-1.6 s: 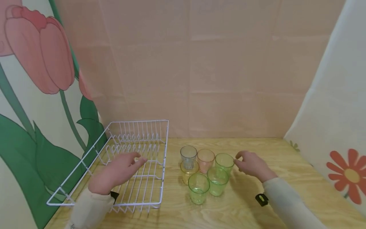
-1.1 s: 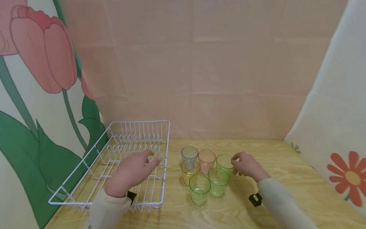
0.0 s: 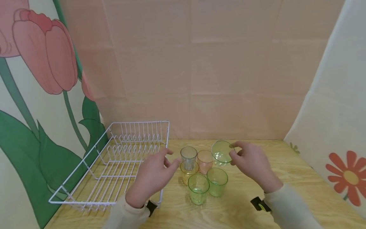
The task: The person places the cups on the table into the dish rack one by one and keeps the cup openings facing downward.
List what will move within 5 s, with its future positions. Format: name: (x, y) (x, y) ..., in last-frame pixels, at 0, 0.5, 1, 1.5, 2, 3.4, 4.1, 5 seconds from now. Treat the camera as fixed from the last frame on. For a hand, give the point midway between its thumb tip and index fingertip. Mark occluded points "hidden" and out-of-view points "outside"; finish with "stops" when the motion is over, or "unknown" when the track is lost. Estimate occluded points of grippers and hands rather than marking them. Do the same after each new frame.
green transparent cup: (222, 153) (207, 164) (204, 167) (206, 170) (206, 170) (200, 171) (201, 175) (198, 178)
left hand: (187, 156) (206, 161) (207, 161) (209, 164) (210, 169) (208, 162) (210, 166) (209, 169)
right hand: (241, 150) (224, 160) (219, 159) (222, 154) (222, 157) (216, 162) (214, 167) (209, 174)

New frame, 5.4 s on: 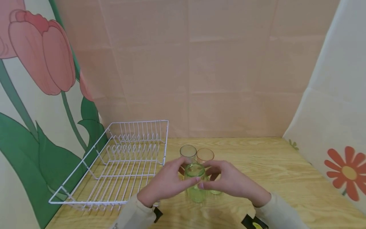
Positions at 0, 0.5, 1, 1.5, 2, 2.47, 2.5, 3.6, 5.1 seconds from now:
green transparent cup: (195, 177) (169, 166) (136, 151) (120, 151) (113, 158) (112, 158) (112, 159) hidden (112, 158)
green transparent cup: (216, 190) (216, 190) (216, 190) (216, 190) (216, 190) (216, 190) (216, 190) (216, 190) (217, 175)
left hand: (207, 172) (179, 161) (142, 144) (128, 150) (120, 157) (118, 157) (118, 157) (139, 154) (174, 169)
right hand: (207, 176) (211, 175) (215, 172) (218, 171) (219, 172) (219, 173) (219, 173) (231, 169) (235, 173)

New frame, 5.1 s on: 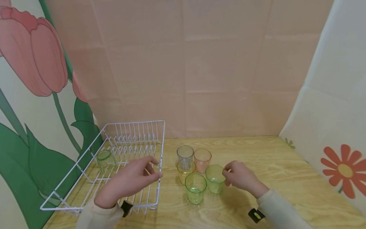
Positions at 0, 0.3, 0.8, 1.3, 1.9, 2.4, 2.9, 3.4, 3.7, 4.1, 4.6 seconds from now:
green transparent cup: (216, 179) (216, 174) (213, 167) (206, 165) (202, 166) (202, 169) (203, 173) (202, 174) (200, 174) stops
left hand: (171, 171) (175, 173) (191, 164) (200, 160) (203, 163) (204, 166) (205, 170) (204, 166) (203, 165) (202, 165) (202, 168)
right hand: (233, 174) (233, 170) (230, 164) (223, 161) (218, 163) (219, 159) (219, 159) (216, 162) stops

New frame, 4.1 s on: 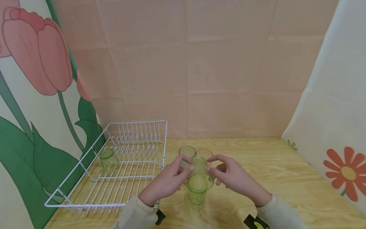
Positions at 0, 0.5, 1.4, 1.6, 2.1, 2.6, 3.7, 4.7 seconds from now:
green transparent cup: (200, 173) (200, 173) (200, 175) (200, 175) (200, 174) (199, 174) (195, 173) (166, 151)
left hand: (203, 165) (203, 168) (205, 174) (205, 173) (204, 169) (205, 169) (205, 166) (172, 148)
right hand: (215, 164) (215, 164) (214, 167) (214, 167) (214, 167) (213, 168) (208, 169) (212, 172)

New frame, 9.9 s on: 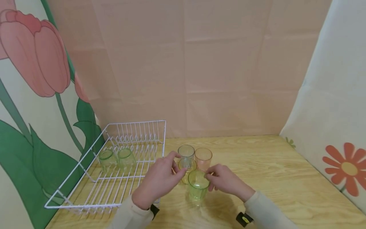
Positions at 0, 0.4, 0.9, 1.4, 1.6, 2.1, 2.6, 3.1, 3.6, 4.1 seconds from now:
green transparent cup: (198, 185) (199, 180) (197, 178) stops
left hand: (194, 163) (197, 164) (200, 166) (201, 170) (201, 169) (201, 169) (202, 172) (203, 175) (202, 169) (202, 170)
right hand: (214, 176) (215, 173) (215, 170) (215, 169) (215, 169) (215, 165) (215, 162) (214, 164) stops

